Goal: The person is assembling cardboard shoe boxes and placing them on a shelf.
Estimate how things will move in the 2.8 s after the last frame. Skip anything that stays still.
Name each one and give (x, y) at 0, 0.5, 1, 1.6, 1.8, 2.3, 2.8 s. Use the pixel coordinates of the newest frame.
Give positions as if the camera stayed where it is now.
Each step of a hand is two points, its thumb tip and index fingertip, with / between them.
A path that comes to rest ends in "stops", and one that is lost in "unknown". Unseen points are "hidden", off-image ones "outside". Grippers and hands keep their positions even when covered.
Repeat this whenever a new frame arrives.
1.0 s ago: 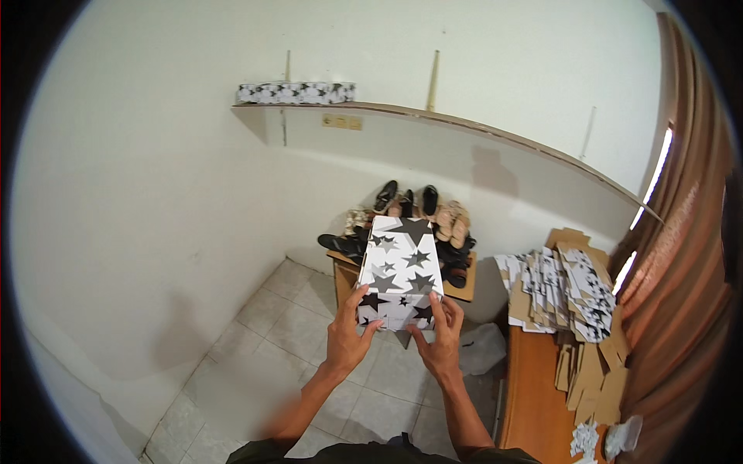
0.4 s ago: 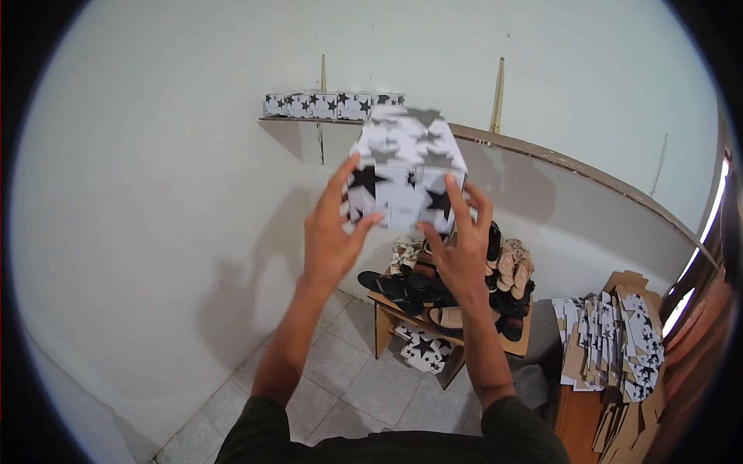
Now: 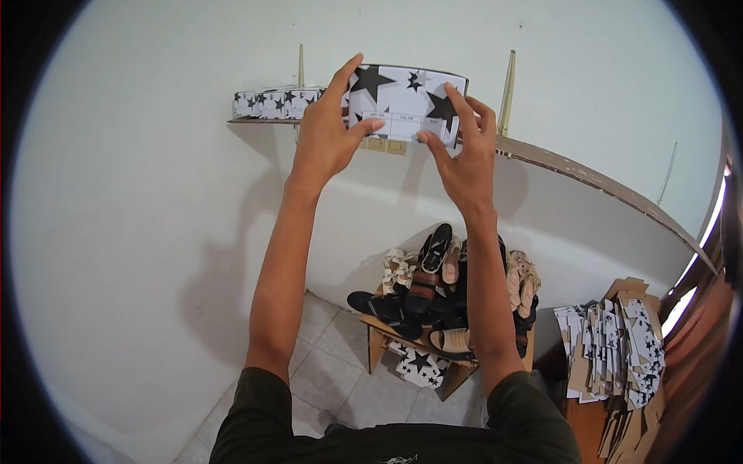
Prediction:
white shoe box with black stars: (405, 103) (390, 96) (389, 109) (396, 107) (396, 107) (395, 109) hidden
left hand: (383, 126)/(361, 60) (369, 109)/(359, 69) (371, 119)/(357, 87) (377, 127)/(379, 118) (378, 128)/(378, 119) (368, 233)/(373, 218) (428, 350)/(435, 341)
right hand: (423, 136)/(447, 89) (397, 114)/(407, 82) (395, 127)/(405, 100) (390, 133)/(405, 124) (387, 134)/(406, 125) (403, 232)/(418, 219) (464, 392)/(487, 392)

